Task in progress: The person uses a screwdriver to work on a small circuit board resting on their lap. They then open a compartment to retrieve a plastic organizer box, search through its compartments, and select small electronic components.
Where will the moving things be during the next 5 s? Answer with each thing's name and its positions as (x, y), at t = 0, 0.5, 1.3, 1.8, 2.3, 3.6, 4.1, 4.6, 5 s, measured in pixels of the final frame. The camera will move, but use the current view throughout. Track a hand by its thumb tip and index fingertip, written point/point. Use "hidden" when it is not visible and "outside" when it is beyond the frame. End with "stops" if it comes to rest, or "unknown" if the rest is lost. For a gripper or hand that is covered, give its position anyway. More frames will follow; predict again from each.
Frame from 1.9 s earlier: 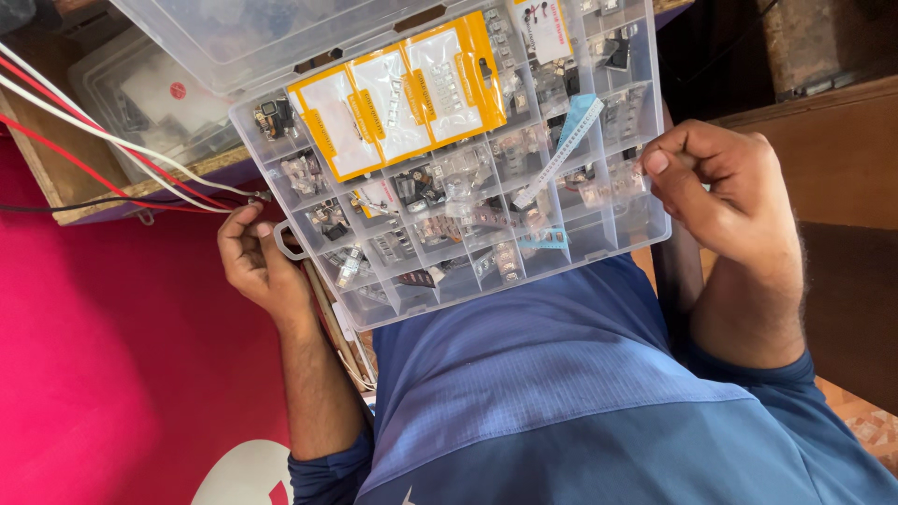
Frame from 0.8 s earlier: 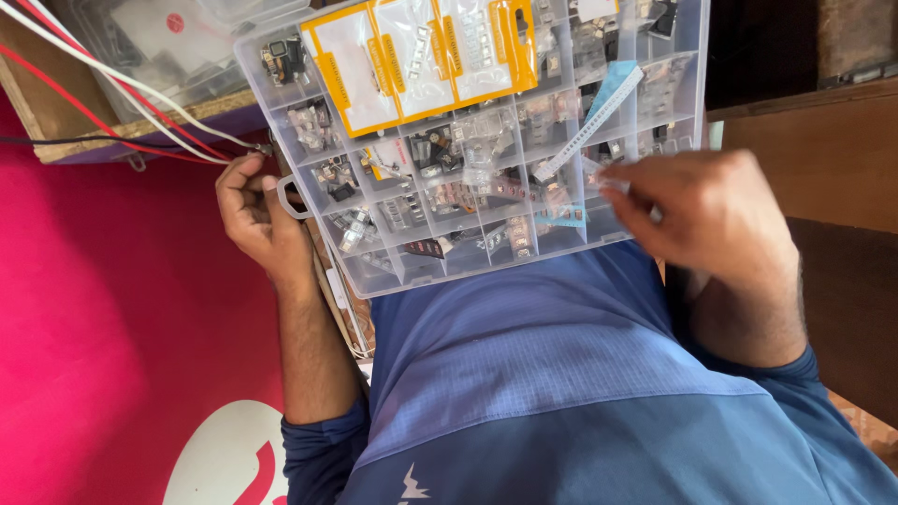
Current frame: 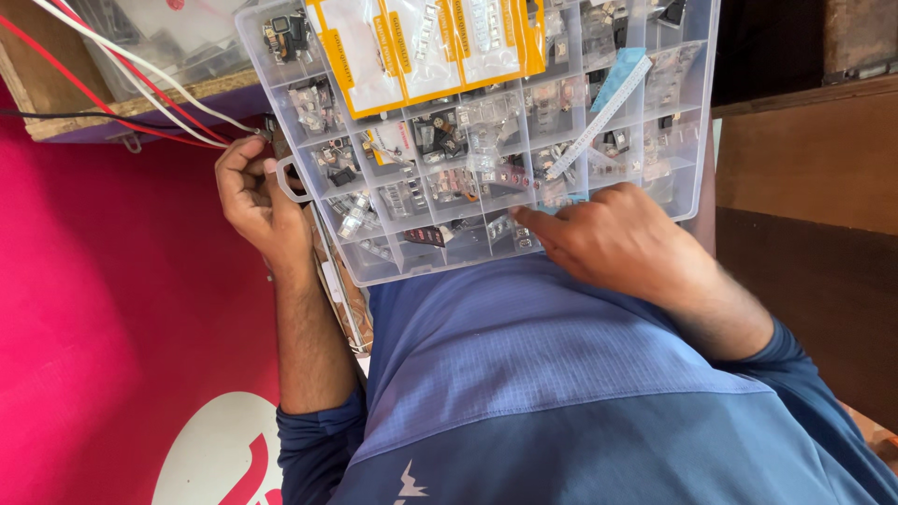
clear strip of metal connectors: (521, 234) hidden hidden (515, 251) (501, 238) (462, 207) stops
right hand: (544, 244)/(522, 209) (533, 242)/(520, 227) (481, 251)/(486, 247) (534, 267)/(533, 243) (512, 259)/(513, 243) (482, 212)/(494, 194) (462, 225)/(451, 178) (485, 180)/(476, 149) (505, 161)/(501, 115)

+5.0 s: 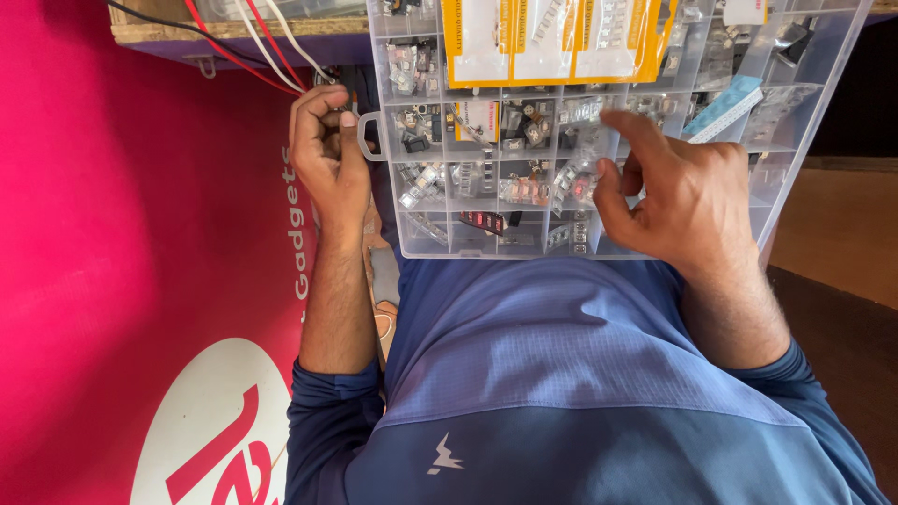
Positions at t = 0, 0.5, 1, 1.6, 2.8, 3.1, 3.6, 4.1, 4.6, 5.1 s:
yellow three-pouch packet: (554, 32) (554, 32) (554, 32) (554, 32) (554, 32) (554, 32) (522, 47) (509, 67) (537, 97) (546, 112)
left hand: (349, 110)/(345, 97) (333, 113)/(334, 101) (340, 119)/(338, 108) (419, 135)/(415, 141) (409, 143)/(421, 125) (461, 113)/(424, 48) (481, 94)/outside (447, 89)/(368, 11) (461, 114)/(426, 84) (463, 118)/(429, 106)
right hand: (598, 163)/(607, 116) (573, 177)/(604, 97) (575, 181)/(605, 126) (574, 185)/(603, 131) (579, 196)/(600, 139) (670, 170)/(675, 165) outside outside/(895, 124) (894, 124)/(883, 127) (878, 125)/(869, 128)

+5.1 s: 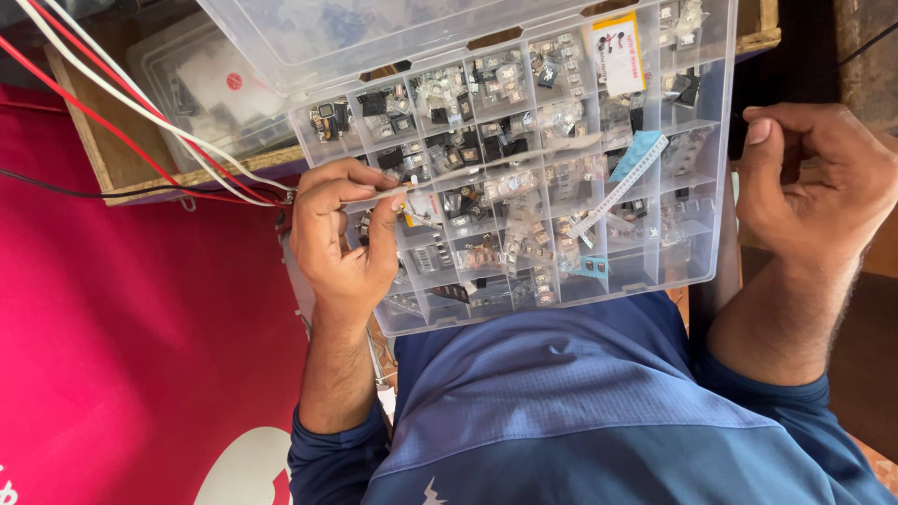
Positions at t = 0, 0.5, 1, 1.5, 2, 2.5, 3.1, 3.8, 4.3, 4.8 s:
yellow three-pouch packet: (470, 170) (424, 174) (425, 245) (445, 245) (445, 247) (448, 246) (447, 247) (444, 253) stops
long white component tape: (622, 185) (622, 185) (622, 185) (604, 202) (604, 212) (576, 240) stops
clear strip of small sockets: hidden hidden hidden hidden hidden (556, 133) (556, 133) (564, 173) (620, 193) (580, 234)
left hand: (398, 190)/(363, 188) (353, 206)/(322, 164) (358, 211)/(367, 170) (409, 197)/(410, 170) (412, 198)/(413, 171) (416, 201)/(417, 174) (415, 199)/(416, 173) (429, 191)/(425, 163) (533, 249)/(526, 191) (550, 268)/(546, 224)
right hand: (765, 125)/(760, 128) (760, 129)/(757, 128) (693, 140)/(694, 123) (646, 179)/(655, 168) (646, 191)/(641, 173) (586, 200)/(589, 167) (570, 228)/(570, 201) (583, 198)/(568, 180) (641, 191)/(653, 172) (608, 228)/(602, 208)

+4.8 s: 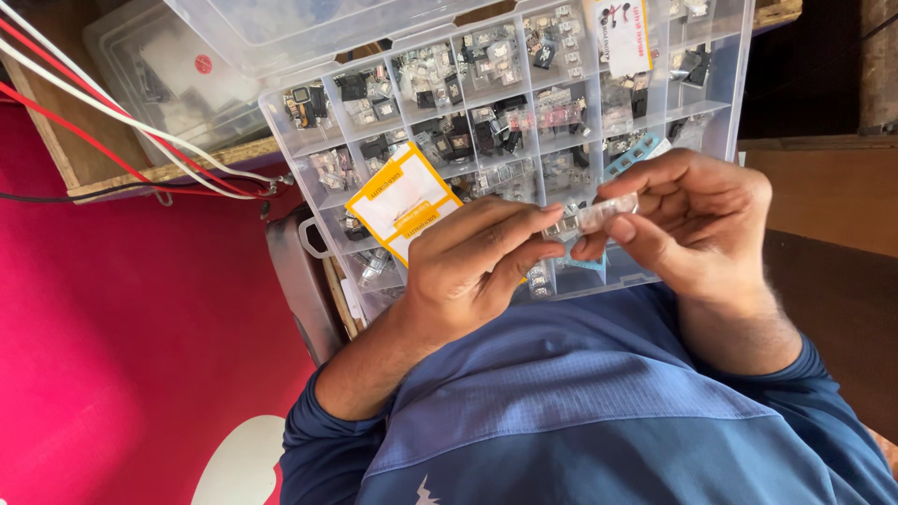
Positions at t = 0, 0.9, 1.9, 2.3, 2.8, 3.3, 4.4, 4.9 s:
clear plastic organizer box: (516, 154) (516, 154) (516, 154) (516, 154) (516, 154) (516, 154) (480, 164) (477, 161)
clear strip of small sockets: (591, 216) (700, 92) hidden hidden hidden hidden hidden hidden
left hand: (558, 253)/(554, 207) (457, 186)/(475, 153) (418, 167)/(425, 144) (418, 164)/(427, 144) (404, 182)/(429, 145) (404, 183)/(427, 147) (147, 78)/(126, 55) (145, 74)/(131, 53)
right hand: (621, 208)/(615, 188) (729, 96)/(729, 79) (648, 157)/(632, 117) (632, 196)/(614, 146) (705, 129)/(693, 94) (723, 134)/(699, 97) (720, 18)/(719, 23) unknown

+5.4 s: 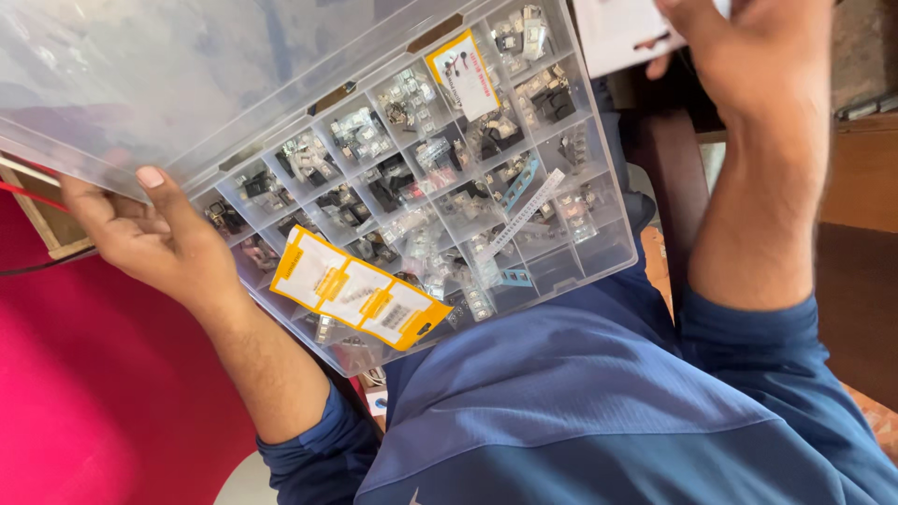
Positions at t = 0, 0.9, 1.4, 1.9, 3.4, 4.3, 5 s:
clear plastic organizer box: (428, 196) (433, 198) (432, 194) (421, 198) (407, 190) stops
white and teal packet: (638, 28) (569, 126) (802, 36) (766, 37) (451, 170) (468, 204) (476, 184)
left hand: (148, 170)/(74, 149) (315, 196)/(256, 169) (170, 179)/(38, 177) (61, 226)/(53, 205) (456, 217)/(440, 180) (467, 227)/(474, 192) (461, 212)/(463, 225)
right hand: outside (626, 131)/(614, 104) (877, 17)/outside (850, 5)/(778, 8) (478, 223)/(478, 167) (500, 205)/(498, 206) (475, 228)/(478, 193)

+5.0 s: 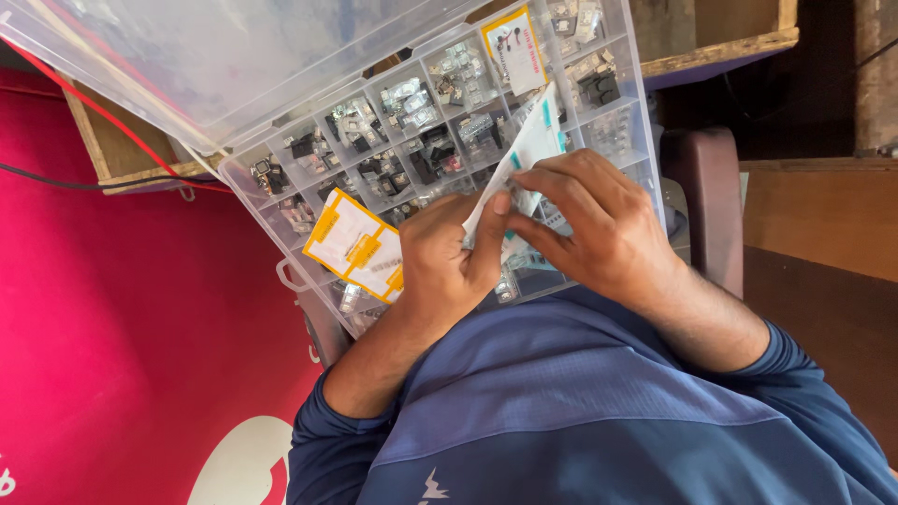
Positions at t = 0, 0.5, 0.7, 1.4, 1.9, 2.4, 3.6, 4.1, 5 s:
white and teal packet: (522, 171) (511, 200) (509, 208) (500, 209) (446, 195) (828, 71) hidden hidden hidden
left hand: (503, 197)/(501, 212) (516, 210)/(513, 210) (515, 215)/(517, 204) (490, 195)/(492, 219) (396, 192)/(402, 172) (424, 215)/(427, 200) (218, 176)/(186, 139) (236, 184)/(198, 135) (243, 182)/(201, 133)
right hand: (512, 217)/(523, 180) (534, 194)/(539, 189) (540, 196)/(545, 192) (558, 199)/(559, 192) (583, 169)/(579, 130) (845, 119)/(880, 89) (703, 111)/(692, 106) (652, 163)/(632, 134) (654, 186)/(625, 154)

